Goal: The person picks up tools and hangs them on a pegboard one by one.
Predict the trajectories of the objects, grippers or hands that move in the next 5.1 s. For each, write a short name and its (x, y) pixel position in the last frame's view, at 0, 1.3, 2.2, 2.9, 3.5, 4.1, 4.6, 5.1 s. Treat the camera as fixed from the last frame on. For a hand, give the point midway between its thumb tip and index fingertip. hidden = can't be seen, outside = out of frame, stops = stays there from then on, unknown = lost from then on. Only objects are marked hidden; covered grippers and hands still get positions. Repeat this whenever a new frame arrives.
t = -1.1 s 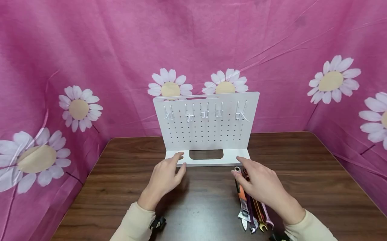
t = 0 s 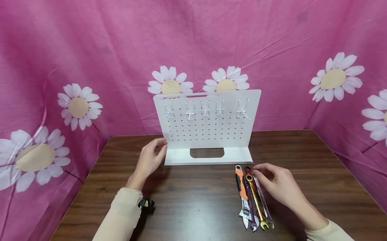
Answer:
gold combination wrench: (256, 201) (257, 201) (259, 200) (258, 194) (250, 184) (234, 174) (220, 166) (206, 160)
left hand: (169, 144) (166, 133) (168, 132) stops
right hand: (259, 173) (259, 197) (261, 195) (259, 187) (251, 177) (236, 167) (222, 161) (208, 155)

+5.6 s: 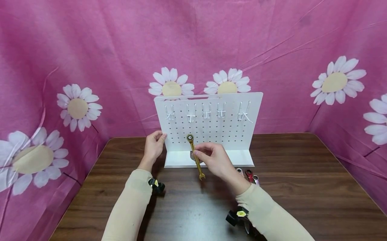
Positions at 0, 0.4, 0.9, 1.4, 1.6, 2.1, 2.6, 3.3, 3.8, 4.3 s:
gold combination wrench: (196, 157) (187, 152) (176, 146) (173, 140) (172, 140) (171, 136) (175, 130) stops
right hand: (197, 153) (187, 147) (177, 141) (173, 133) (171, 133) (173, 130) (176, 125) (183, 129) (192, 136) (206, 143)

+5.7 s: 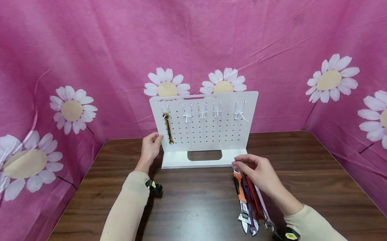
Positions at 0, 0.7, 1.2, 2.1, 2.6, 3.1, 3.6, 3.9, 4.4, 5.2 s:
red combination wrench: (253, 196) (253, 196) (253, 196) (254, 197) (255, 196) (256, 196) (257, 197) (260, 198) (261, 196) (258, 187)
right hand: (240, 163) (250, 176) (256, 186) (258, 193) (257, 192) (258, 191) (257, 190) (258, 192) (260, 189) (258, 182)

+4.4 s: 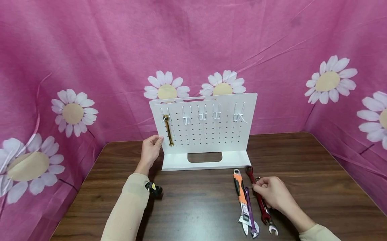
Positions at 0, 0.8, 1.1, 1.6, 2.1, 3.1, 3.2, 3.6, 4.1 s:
red combination wrench: (258, 195) (255, 187) (252, 184) (246, 179) (236, 174) (217, 161) (215, 160) (207, 157) (196, 151)
right hand: (260, 191) (258, 183) (255, 179) (247, 174) (239, 169) (219, 158) (218, 158) (210, 155) (198, 149)

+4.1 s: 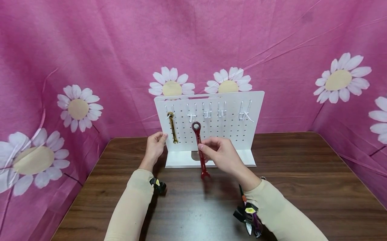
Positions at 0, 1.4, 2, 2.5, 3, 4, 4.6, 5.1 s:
red combination wrench: (200, 150) (194, 137) (192, 133) stops
right hand: (203, 148) (196, 135) (195, 131) (197, 129) (205, 134) (229, 149) (243, 160) (255, 172)

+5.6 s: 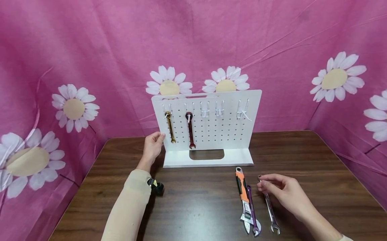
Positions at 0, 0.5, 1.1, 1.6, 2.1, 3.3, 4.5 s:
silver combination wrench: (268, 203) (268, 203) (268, 204) (272, 204) (269, 200) (254, 181) (230, 159)
right hand: (267, 183) (274, 196) (271, 203) (273, 205) (270, 199) (257, 179) (232, 157)

